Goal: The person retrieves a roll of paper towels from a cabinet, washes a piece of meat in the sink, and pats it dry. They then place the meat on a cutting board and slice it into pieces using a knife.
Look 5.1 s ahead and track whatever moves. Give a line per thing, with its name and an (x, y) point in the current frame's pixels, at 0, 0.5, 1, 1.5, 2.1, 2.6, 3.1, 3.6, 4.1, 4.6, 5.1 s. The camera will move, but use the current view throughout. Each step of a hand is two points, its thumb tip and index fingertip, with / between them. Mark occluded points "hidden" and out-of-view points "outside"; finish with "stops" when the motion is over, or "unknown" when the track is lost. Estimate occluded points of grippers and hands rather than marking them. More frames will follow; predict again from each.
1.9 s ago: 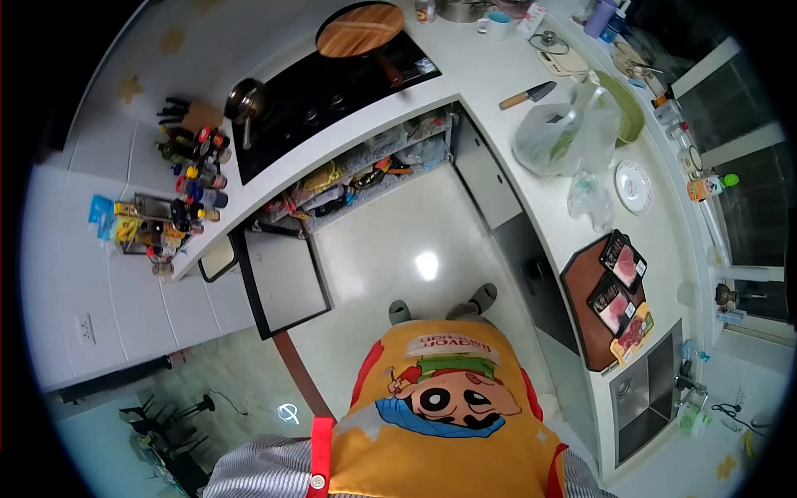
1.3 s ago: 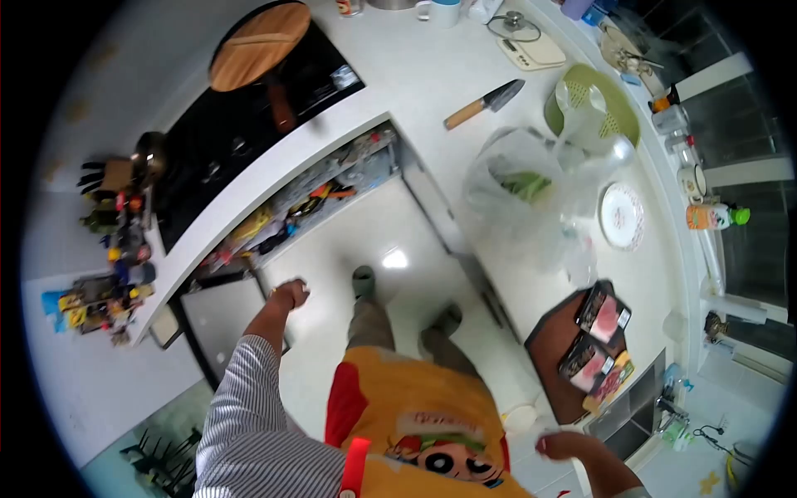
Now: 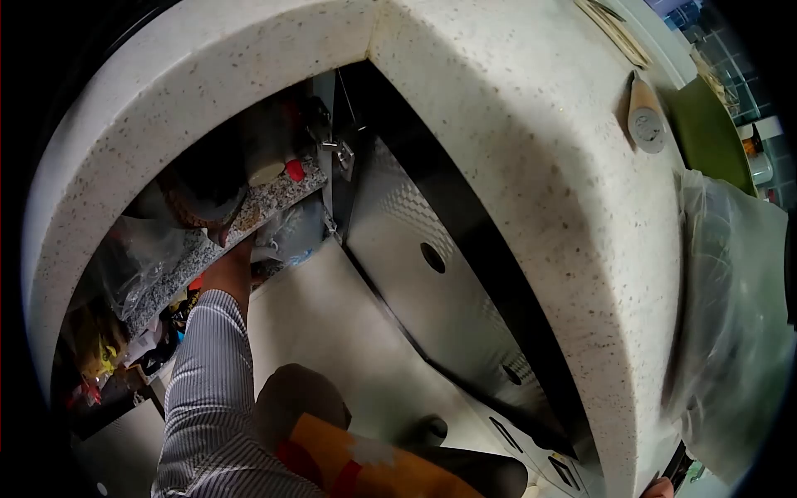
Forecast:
white paper towel roll: hidden hidden hidden hidden (407, 422) outside hidden hidden hidden hidden hidden
clear and green paper towel wrapper: hidden hidden hidden hidden (357, 428) outside hidden hidden hidden hidden hidden
gray cabinet door: (442, 280) (442, 280) (442, 280) (442, 280) (442, 280) (439, 319) (417, 321) (235, 264) stops
gray cabinet door: (118, 454) (118, 454) (118, 454) (118, 454) (118, 454) (118, 454) (118, 454) (118, 454) outside hidden hidden
clear plastic bag with blue print: (294, 233) (291, 243) (291, 247) (299, 244) (288, 256) (288, 256) (288, 256) hidden hidden hidden hidden
left hand: (259, 213)/(252, 195) (262, 224)/(252, 204) (263, 231)/(252, 208) (262, 231)/(262, 230) (367, 431)/(391, 425) outside unknown
right hand: outside outside outside outside outside/(494, 458) (521, 472)/(539, 442) (467, 488)/(520, 457) unknown

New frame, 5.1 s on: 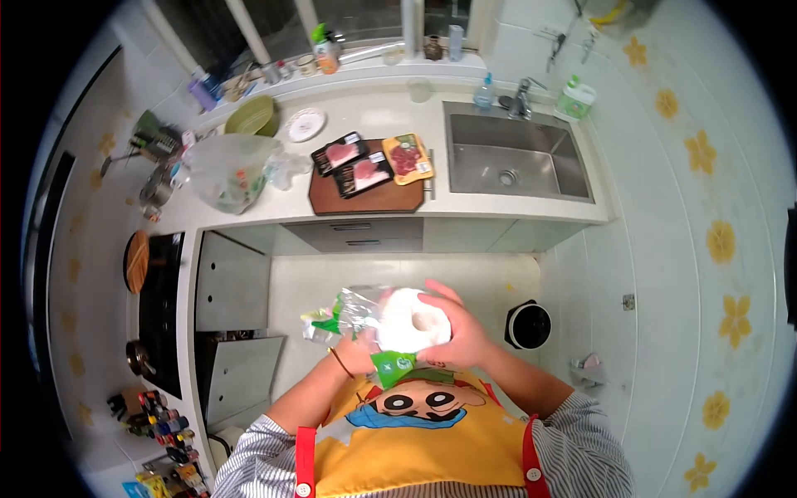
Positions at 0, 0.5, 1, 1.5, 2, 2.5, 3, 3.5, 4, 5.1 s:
white paper towel roll: (410, 324) (471, 224) (498, 223) (516, 260) (488, 291) (526, 276) (582, 229) (554, 183) (376, 205) (257, 124)
clear and green paper towel wrapper: (361, 327) (463, 208) (539, 241) (569, 324) (538, 315) (562, 295) hidden hidden hidden hidden
left hand: (407, 355)/(398, 294) (465, 193)/(482, 185) (506, 185)/(515, 199) (531, 212)/(537, 233) (493, 255)/(491, 271) (534, 249)/(520, 243) (426, 331)/(420, 328) (409, 422)/(407, 420) (313, 288)/(299, 270) (194, 160)/(178, 152)
right hand: (423, 353)/(420, 291) (512, 207)/(510, 211) (540, 276)/(539, 270) (556, 344)/(553, 341) (541, 326)/(542, 327) (541, 297)/(532, 292) (601, 239)/(586, 214) (586, 171)/(556, 164) (370, 213)/(389, 169) (245, 128)/(254, 102)

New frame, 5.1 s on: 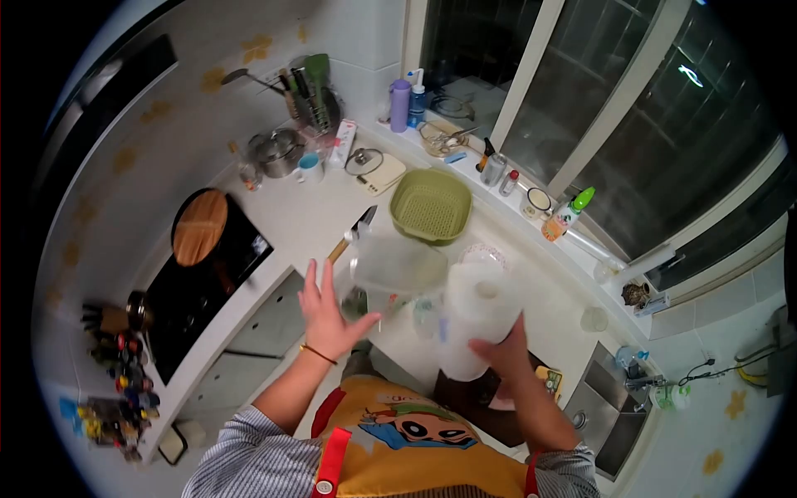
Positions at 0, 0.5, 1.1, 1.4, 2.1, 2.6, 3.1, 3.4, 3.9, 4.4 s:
white paper towel roll: (477, 317) (551, 212) (468, 138) stops
large plastic bag of vegetables: (389, 274) (373, 248) (362, 230) (362, 232) (351, 230) (366, 217) (395, 244) (516, 243) (550, 304) (573, 291)
small crumpled plastic bag: (428, 314) (428, 314) (428, 314) (428, 314) (428, 314) (428, 314) (428, 314) (428, 314) (424, 329) (479, 335)
left hand: (372, 306)/(353, 270) (327, 218)/(332, 225) (310, 204)/(309, 216) (320, 211)/(321, 217) (310, 203)/(316, 202) (363, 195)/(370, 195) (345, 185)/(356, 172) (365, 274)/(377, 261) (418, 318)/(427, 314) (466, 338)/(473, 338)
right hand: (472, 338)/(501, 294) (542, 206)/(576, 204) (450, 134)/(482, 127) (453, 129)/(483, 127) (371, 190)/(375, 166) (358, 249)/(373, 218) (416, 236)/(421, 233) (552, 241)/(546, 238) (581, 283)/(584, 277) (490, 337)/(519, 321)

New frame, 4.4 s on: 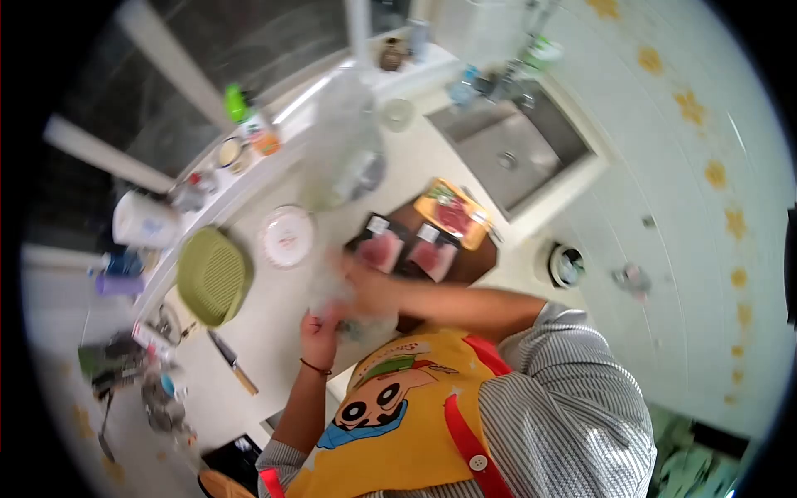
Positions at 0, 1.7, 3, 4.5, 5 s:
small crumpled plastic bag: (339, 303) (566, 262) (597, 267) hidden hidden
black tray of pork: (379, 245) (379, 245) (379, 245) (366, 250) (289, 321)
black tray of pork: (431, 253) (431, 253) (431, 253) (385, 249) (299, 317)
yellow meat tray: (453, 213) (453, 213) (453, 213) (463, 240) (435, 256)
piece of red beef: (453, 217) (453, 217) (453, 217) (465, 244) (431, 269)
left hand: (339, 316)/(342, 307) (482, 371)/(474, 377) (390, 409)/(381, 374) (391, 262)/(362, 224) (306, 329)/(264, 314)
right hand: (339, 304)/(336, 251) (565, 264)/(568, 259) (622, 126)/(608, 106) (487, 215)/(484, 221) (436, 252)/(435, 235)

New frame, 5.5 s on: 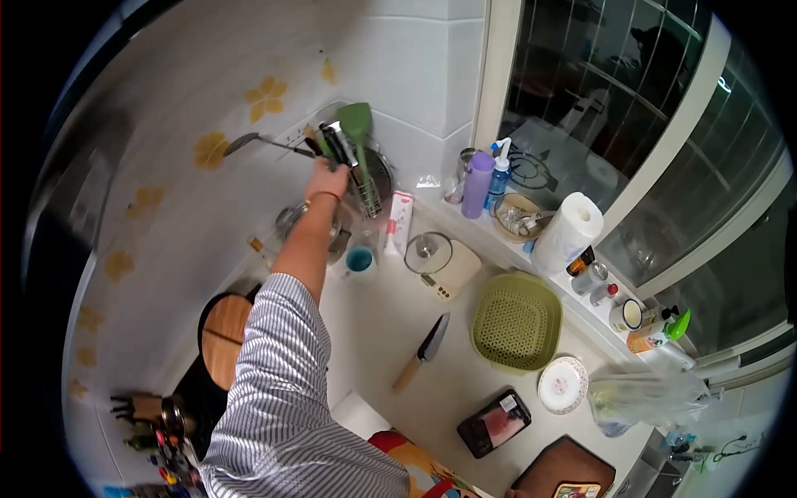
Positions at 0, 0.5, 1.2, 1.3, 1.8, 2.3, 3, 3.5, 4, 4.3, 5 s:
yellow meat tray: (577, 491) (577, 491) (577, 491) (577, 491) outside outside outside outside outside stops
black-handled cleaver: (336, 156) (338, 148) (585, 463) outside outside outside outside outside outside outside outside
left hand: (346, 169)/(328, 163) (341, 143)/(327, 143) (554, 495)/(566, 488) outside outside unknown
right hand: (509, 491)/(510, 494) (509, 476)/(510, 480) outside/(544, 495) outside outside outside outside outside outside outside outside

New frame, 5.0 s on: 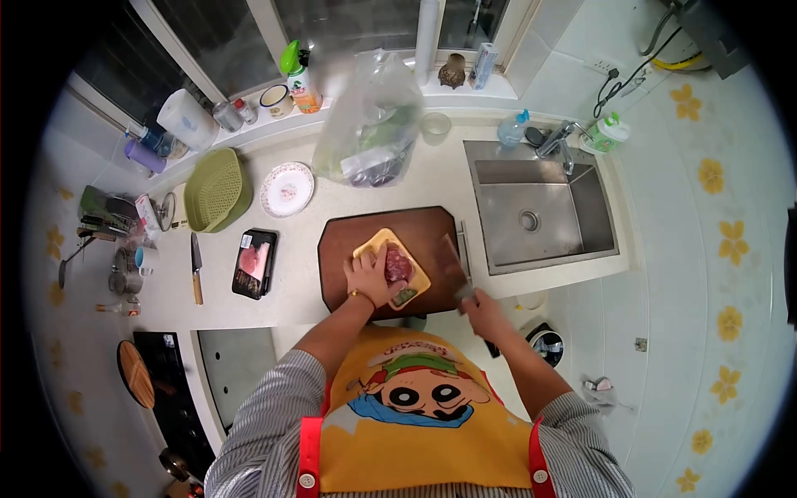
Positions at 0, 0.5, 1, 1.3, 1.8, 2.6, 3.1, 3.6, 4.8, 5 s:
yellow meat tray: (392, 268) (396, 270) (417, 277) (397, 243) (396, 253) (475, 273) (552, 281) (581, 374) (522, 370) (522, 370)
piece of red beef: (396, 265) (392, 266) (416, 273) (404, 240) (405, 249) (461, 281) (470, 246) (425, 287) (525, 336) (521, 341)
black-handled cleaver: (456, 270) (439, 234) (441, 237) (441, 237) (441, 237) (441, 237) (441, 237) (441, 237) (441, 237) hidden
left hand: (401, 283)/(383, 243) (375, 268)/(369, 255) (404, 288)/(406, 286) (373, 308)/(376, 306) (409, 265)/(402, 226) (462, 287)/(465, 270) (466, 246)/(458, 240) (417, 279)/(411, 274) (522, 330)/(521, 328) (517, 336)/(515, 334)
right hand: (466, 302)/(468, 298) (449, 266)/(449, 246) (405, 246)/(405, 244) (422, 217)/(420, 223) (423, 234)/(419, 238) (527, 279)/(520, 282) (597, 297)/(591, 294) (605, 376)/(600, 379) (532, 393)/(529, 395) (512, 384)/(510, 385)

